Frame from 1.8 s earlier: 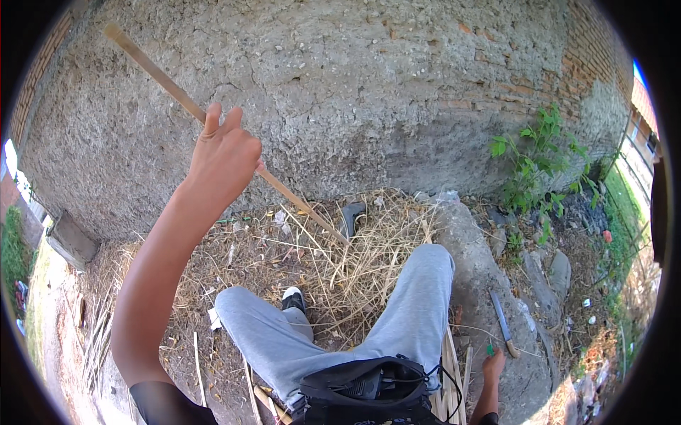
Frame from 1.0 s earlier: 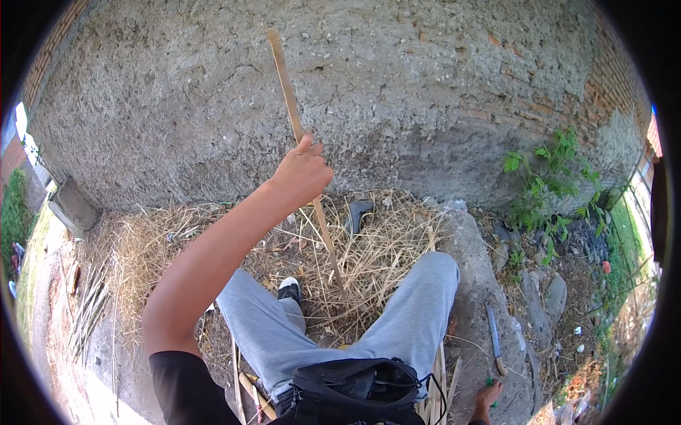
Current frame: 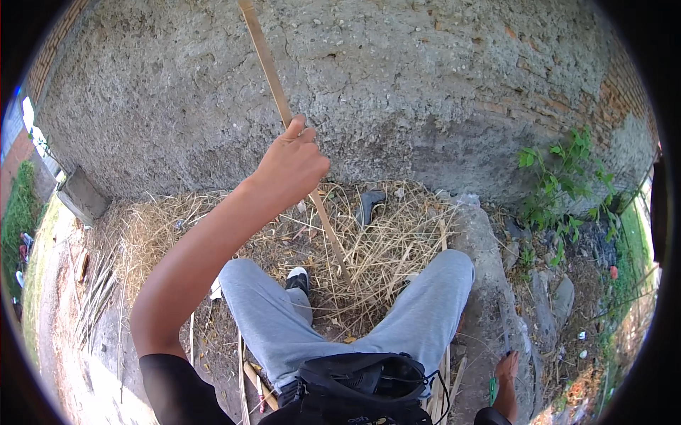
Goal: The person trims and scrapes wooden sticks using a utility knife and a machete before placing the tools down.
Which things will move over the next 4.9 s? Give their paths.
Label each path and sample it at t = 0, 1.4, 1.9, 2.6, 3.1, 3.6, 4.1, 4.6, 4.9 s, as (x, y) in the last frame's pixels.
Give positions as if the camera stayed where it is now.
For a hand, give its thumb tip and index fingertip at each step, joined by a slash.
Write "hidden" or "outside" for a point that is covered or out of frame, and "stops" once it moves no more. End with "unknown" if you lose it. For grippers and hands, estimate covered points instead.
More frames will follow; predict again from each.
long flat bamboo strip: (304, 168) (325, 183) (316, 183) (304, 187) (290, 189) (197, 177) (298, 203) (306, 218) (302, 223)
machete with wooden handle: (505, 340) (358, 260) (347, 247) (343, 258) (351, 281) (389, 236) (469, 192) (459, 187) (485, 211)
left hand: (309, 179)/(302, 176) (332, 187)/(325, 193) (323, 192)/(316, 198) (312, 199)/(306, 201) (299, 199)/(294, 202) (172, 164)/(165, 167) (211, 210)/(209, 210) (238, 226)/(235, 227) (231, 233)/(228, 233)
right hand: (505, 357)/(512, 353) (361, 270)/(365, 275) (350, 268)/(353, 276) (349, 276)/(352, 283) (355, 297)/(359, 299) (385, 253)/(381, 258) (437, 202)/(446, 205) (437, 206)/(443, 208) (461, 206)/(469, 213)

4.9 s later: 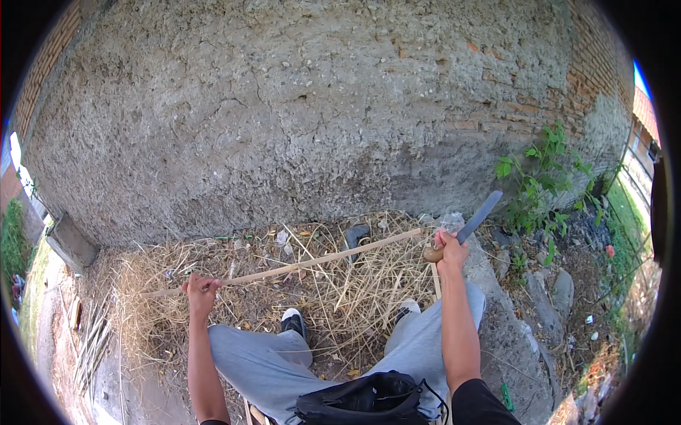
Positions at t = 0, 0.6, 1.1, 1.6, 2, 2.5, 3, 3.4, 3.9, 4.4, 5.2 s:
long flat bamboo strip: (289, 268) (293, 270) (293, 274) (298, 278) (293, 268) (284, 281) (260, 314) (266, 319) (269, 319) (267, 321) (262, 320)
machete with wooden handle: (467, 228) (441, 223) (453, 229) (452, 232) (459, 231) (445, 224) (512, 324) (509, 338) stops
left hand: (221, 282)/(218, 283) (221, 285)/(217, 285) (222, 287)/(218, 287) (218, 287)/(219, 289) (238, 274)/(220, 255) (296, 283)/(305, 270) (259, 321)/(265, 321) (263, 327)/(271, 324) (266, 328)/(276, 326) (264, 331)/(274, 329) (259, 327)/(270, 326)
right hand: (442, 228)/(451, 234) (422, 241)/(427, 242) (428, 234)/(435, 238) (431, 234)/(437, 238) (437, 230)/(440, 235) (428, 229)/(428, 233) (516, 328)/(516, 332) (505, 358)/(515, 352) (466, 385)/(479, 380) (469, 387)/(478, 382) (491, 387)/(506, 376)

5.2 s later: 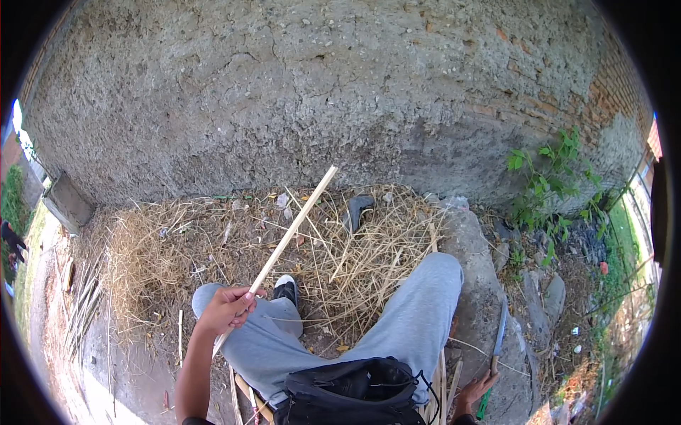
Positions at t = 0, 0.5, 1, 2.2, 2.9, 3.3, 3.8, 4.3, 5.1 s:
long flat bamboo strip: (254, 288) (258, 288) (257, 290) (260, 289) (248, 311) (225, 328) (223, 332) (197, 166) (177, 168)
green utility knife: (484, 403) (459, 412) hidden (493, 351) hidden hidden hidden hidden (519, 334)
left hand: (251, 296)/(261, 295) (255, 295)/(266, 294) (255, 296)/(266, 295) (257, 296)/(267, 296) (237, 314)/(252, 321) (218, 332)/(231, 336) (217, 333)/(231, 336) (229, 136)/(228, 138) (231, 145)/(227, 145)
right hand: (475, 381)/(490, 372) (481, 392)/(491, 385) (468, 402)/(485, 399) (508, 348)/(509, 345) (499, 340)/(504, 336) (491, 338)/(491, 337) (494, 340)/(493, 340) (496, 337)/(494, 339) (525, 332)/(522, 334)

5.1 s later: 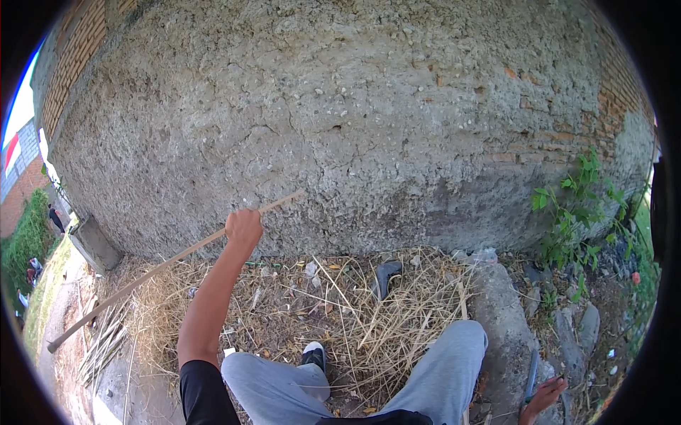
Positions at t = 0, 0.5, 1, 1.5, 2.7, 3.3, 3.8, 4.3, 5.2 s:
long flat bamboo strip: (202, 243) (249, 312) (326, 329) (348, 339) (342, 334) stops
green utility knife: (543, 389) (550, 341) (380, 311) (386, 306) (415, 288) (409, 296) (401, 298) (399, 304) (401, 306)
left hand: (254, 222)/(250, 222) (256, 301)/(263, 312) (330, 315)/(340, 324) (357, 319)/(366, 328) (339, 327)/(350, 336) stops
right hand: (555, 377)/(552, 379) (551, 333)/(559, 320) (365, 300)/(365, 312) (369, 299)/(370, 309) (411, 288)/(404, 283) (402, 300)/(397, 284) (399, 304)/(392, 281) (397, 318)/(388, 286) (398, 296)/(391, 284)

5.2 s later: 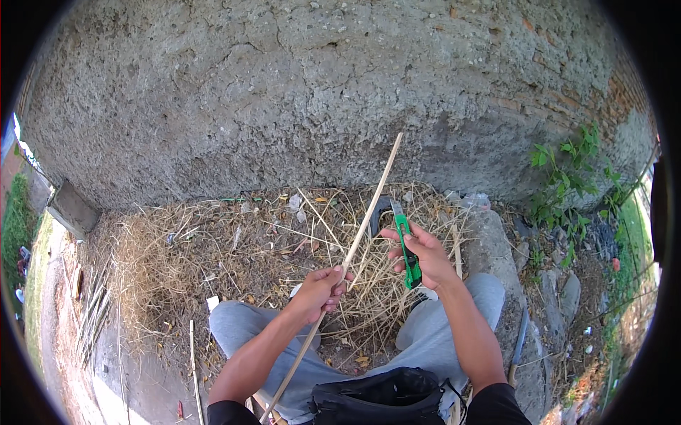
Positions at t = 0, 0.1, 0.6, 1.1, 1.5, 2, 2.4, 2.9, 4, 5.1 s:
long flat bamboo strip: (342, 273) (342, 272) (340, 276) (347, 292) (343, 291) (309, 345) (277, 360) (313, 331) (282, 372) (320, 333)
green utility knife: (408, 246) (409, 244) (363, 269) (393, 240) (385, 257) (398, 231) (405, 234) (344, 306) (394, 251) (339, 309)
left hand: (340, 268)/(350, 280) (340, 267)/(351, 280) (338, 268)/(345, 283) (346, 283)/(347, 302) (343, 284)/(344, 302) (293, 345)/(294, 363) (266, 354)/(272, 372) (305, 325)/(309, 345) (272, 364)/(280, 380) (310, 333)/(316, 351)
right hand: (405, 234)/(396, 220) (406, 234)/(398, 223) (364, 272)/(365, 265) (387, 245)/(390, 235) (386, 255)/(388, 243) (399, 230)/(401, 225) (404, 231)/(405, 227) (341, 313)/(339, 301) (390, 253)/(392, 246) (348, 303)/(350, 287)

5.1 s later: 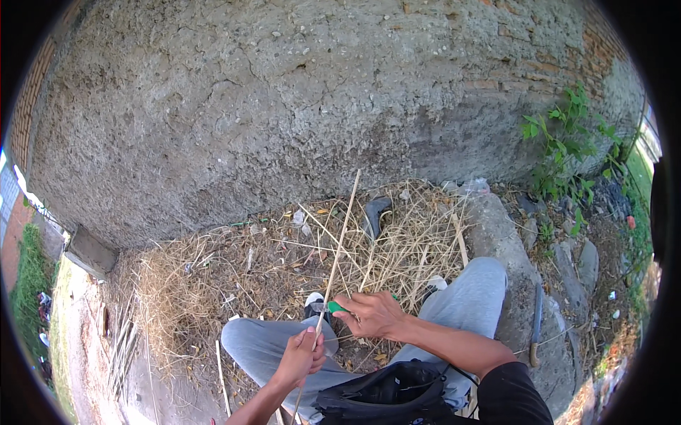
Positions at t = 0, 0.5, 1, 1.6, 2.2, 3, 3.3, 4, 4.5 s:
long flat bamboo strip: (318, 329) (302, 355) (302, 374) (189, 371) (237, 405) (256, 408) stops
green utility knife: (338, 308) (346, 307) (387, 241) (425, 224) (468, 321) (489, 393) (498, 396) (497, 391) (505, 395)
left hand: (315, 333)/(322, 349) (301, 347)/(308, 362) (294, 376)/(297, 391) (201, 385)/(197, 379) (247, 419)/(244, 419) (311, 419)/(309, 416) (308, 423)/(306, 420) stops
right hand: (345, 301)/(346, 286) (348, 307)/(348, 293) (386, 243)/(388, 238) (418, 224)/(417, 222) (548, 288)/(547, 281) (485, 392)/(494, 392) (486, 395)/(494, 395) (491, 395)/(499, 395) (497, 393)/(503, 395)

